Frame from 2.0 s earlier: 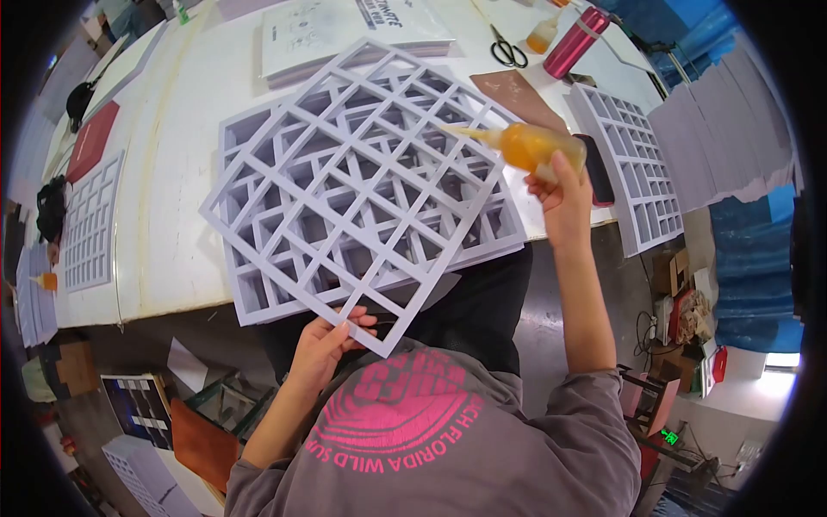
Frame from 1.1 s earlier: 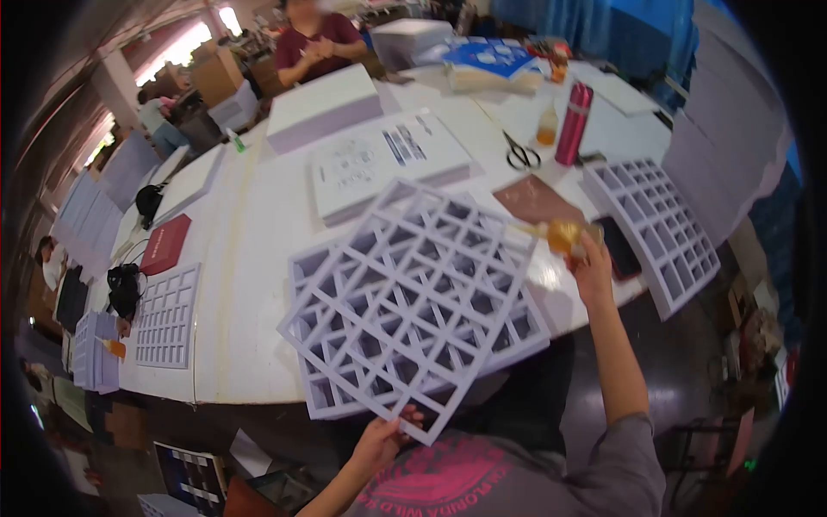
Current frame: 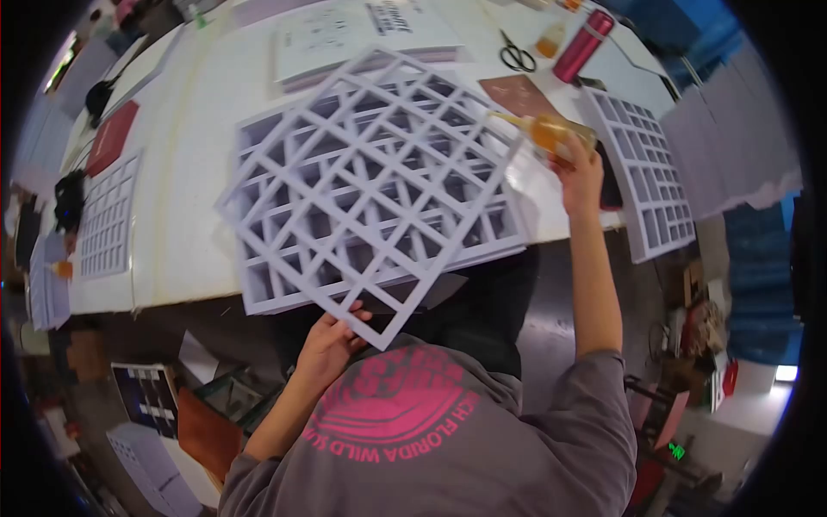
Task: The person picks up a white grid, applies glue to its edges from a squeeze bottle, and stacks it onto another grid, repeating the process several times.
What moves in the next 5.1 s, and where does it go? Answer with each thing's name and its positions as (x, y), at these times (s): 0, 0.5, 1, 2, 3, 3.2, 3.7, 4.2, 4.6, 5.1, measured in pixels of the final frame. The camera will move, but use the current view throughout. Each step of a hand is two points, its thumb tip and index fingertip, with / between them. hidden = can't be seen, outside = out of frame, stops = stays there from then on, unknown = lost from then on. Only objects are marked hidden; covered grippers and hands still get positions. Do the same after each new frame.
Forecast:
squeeze bottle of amber glue: (557, 136) (532, 175) (441, 292) (567, 210) (340, 159) (284, 131) (272, 186) (295, 253) (330, 111) (329, 268)
white grid sheet: (372, 181) (374, 184) (366, 198) (375, 186) (340, 222) (327, 228) (310, 233) stops
left hand: (342, 323)/(355, 305) (342, 319)/(356, 303) (360, 336)/(365, 312) (315, 324)/(320, 299) (245, 328)/(260, 318) (246, 336)/(256, 321) (248, 343)/(253, 321) (220, 336)/(226, 316) (249, 348)/(241, 326) (244, 344)/(240, 323)
right hand: (571, 136)/(574, 138) (551, 177)/(550, 176) (453, 300)/(463, 268) (583, 216)/(580, 211) (359, 154)/(363, 138) (288, 121)/(301, 118) (269, 178)/(287, 166) (299, 242)/(306, 232) (332, 104)/(351, 101) (334, 265)/(346, 240)

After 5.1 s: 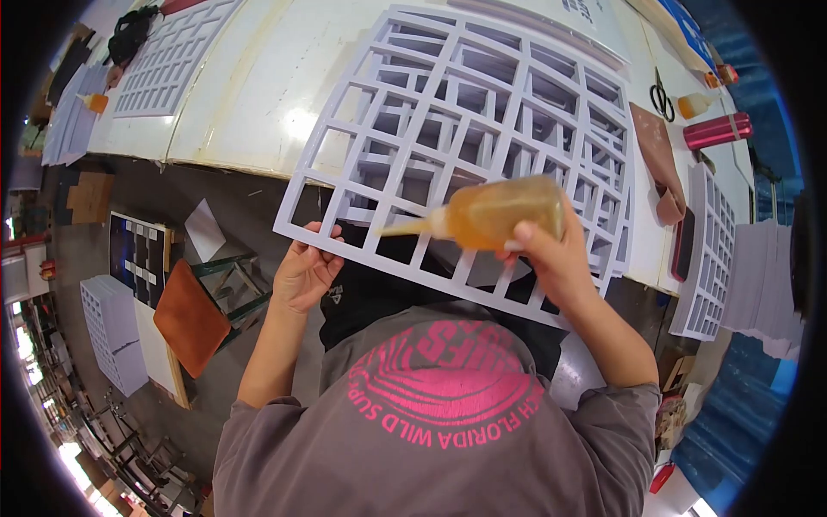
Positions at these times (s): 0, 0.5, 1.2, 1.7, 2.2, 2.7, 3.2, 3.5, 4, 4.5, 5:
squeeze bottle of amber glue: (498, 215) (607, 98) (557, 257) (643, 135) (576, 278) (673, 180) (653, 227) (607, 309) (652, 296) (647, 296) (641, 260)
white grid sheet: (455, 158) (446, 156) (446, 155) (432, 138) (432, 139) (418, 130) (416, 130) (413, 127) (429, 53) outside outside
left hand: (311, 250)/(314, 223) (298, 223)/(304, 193) (302, 228)/(302, 195) (293, 196)/(295, 165) (299, 193)/(299, 159) (279, 178)/(280, 148) (278, 175)/(280, 145) (273, 173)/(282, 143) (279, 108)/(304, 55) (496, 1)/(490, 1) (378, 93)/(357, 72)
right hand: (522, 219)/(521, 192) (624, 101)/(617, 104) (590, 260)/(576, 231) (659, 140)/(651, 139) (596, 291)/(597, 252) (690, 189)/(680, 183) (669, 238)/(661, 223) (626, 322)/(620, 290) (678, 309)/(655, 280) (670, 312)/(649, 282) (662, 279)/(636, 248)

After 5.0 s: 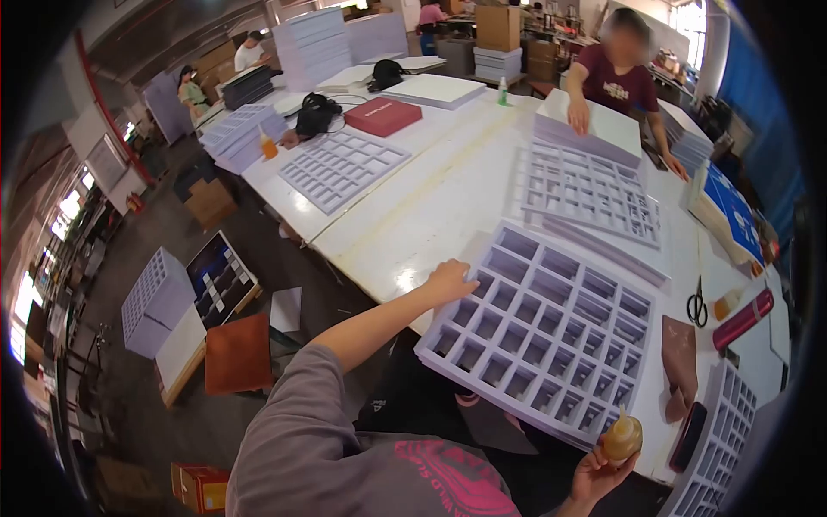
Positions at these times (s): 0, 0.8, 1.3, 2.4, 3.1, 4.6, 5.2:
squeeze bottle of amber glue: (622, 437) (679, 345) (646, 291) (521, 381) (675, 345) (682, 409) (565, 464)
white grid sheet: (543, 333) (560, 385) (561, 389) (562, 384) (551, 372) (568, 364) (562, 373)
left hand: (472, 283)/(465, 264) (498, 446)/(504, 443) (485, 441)/(497, 437) (492, 443)/(502, 440) (483, 438)/(496, 432) (482, 418)/(494, 413) (481, 414)/(493, 414)
right hand: (637, 452)/(619, 428) (689, 358)/(688, 353) (653, 288)/(656, 295) (536, 384)/(537, 376) (680, 346)/(681, 351) (689, 410)/(689, 414) (570, 471)/(582, 464)

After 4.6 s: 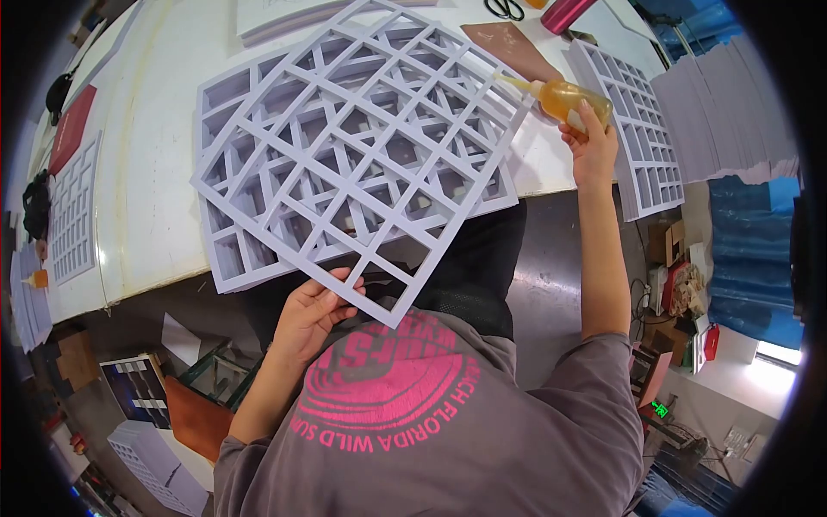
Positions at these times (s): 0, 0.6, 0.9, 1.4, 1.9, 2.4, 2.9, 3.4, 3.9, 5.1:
squeeze bottle of amber glue: (570, 105) (474, 264) (548, 199) (593, 163) (474, 287) (390, 138) (304, 68) (322, 231) (372, 153) (316, 166)
white grid sheet: (368, 149) (368, 163) (364, 160) (362, 150) (354, 160) (363, 201) (360, 196) stops
left hand: (334, 292)/(345, 270) (330, 288)/(345, 270) (301, 284)/(315, 268) (280, 282)/(289, 254) (282, 281)/(293, 254) (242, 290)/(264, 272) (253, 312)/(267, 291) (257, 345)/(258, 337) (321, 350)/(324, 341) (350, 444)/(356, 435)
right hand: (583, 103)/(584, 107) (489, 271)/(496, 245) (577, 205)/(553, 197) (610, 167)/(603, 163) (489, 297)/(491, 269) (424, 136)/(409, 114) (309, 58)/(318, 58) (331, 211)/(332, 202) (410, 120)/(378, 136) (334, 143)/(322, 151)

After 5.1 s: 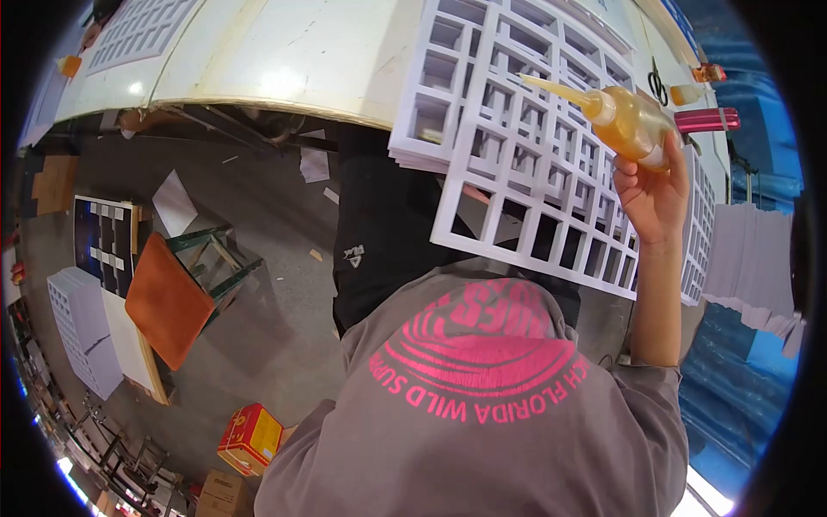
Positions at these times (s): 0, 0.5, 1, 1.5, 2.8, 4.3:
squeeze bottle of amber glue: (631, 127) (636, 129) (651, 141) (664, 123) (638, 73) (663, 122)
white grid sheet: (549, 153) (549, 153) (549, 153) (555, 151) (517, 138) (511, 125)
left hand: (362, 393)/(368, 384) (363, 403)/(373, 393) (354, 263)/(352, 254) (436, 209)/(437, 184) (489, 222)/(497, 201) (461, 193)/(469, 174)
right hand: (672, 135)/(640, 123) (674, 140)/(642, 126) (677, 156)/(655, 140) (686, 141)/(668, 124) (656, 78)/(645, 78) (681, 131)/(666, 125)

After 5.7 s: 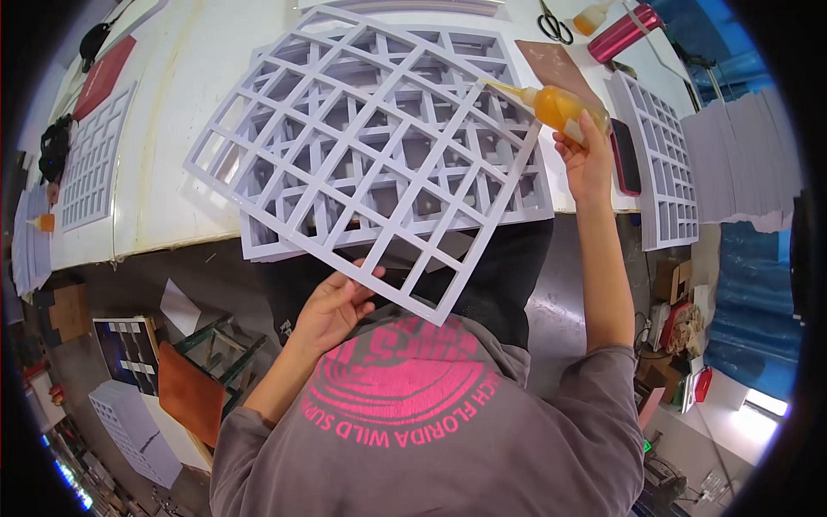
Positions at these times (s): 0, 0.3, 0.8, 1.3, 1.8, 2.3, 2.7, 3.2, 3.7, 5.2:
squeeze bottle of amber glue: (566, 111) (555, 143) (471, 268) (610, 161) (546, 264) (606, 186) (620, 146) (617, 141) (610, 136) (543, 35)
white grid sheet: (362, 155) (362, 161) (374, 167) (374, 144) (378, 152) (377, 160) (393, 32) outside outside hidden
white grid sheet: (394, 140) (394, 140) (394, 140) (394, 140) (394, 140) (394, 140) (394, 140) (394, 140) (372, 132) (442, 171)
left hand: (349, 281)/(365, 261) (357, 288)/(377, 270) (360, 286)/(378, 269) (340, 272)/(353, 247) (343, 275)/(354, 250) (347, 272)/(349, 254) (369, 174)/(365, 147) (468, 17)/(462, 22) (260, 106)/(250, 93) (402, 286)/(415, 268)
right hand: (585, 113)/(577, 110) (574, 146)/(569, 140) (490, 278)/(493, 240) (629, 168)/(622, 164) (565, 270)/(559, 251) (633, 200)/(604, 185) (633, 166)/(613, 140) (636, 160)/(620, 142) (628, 157)/(611, 138) (549, 31)/(561, 39)

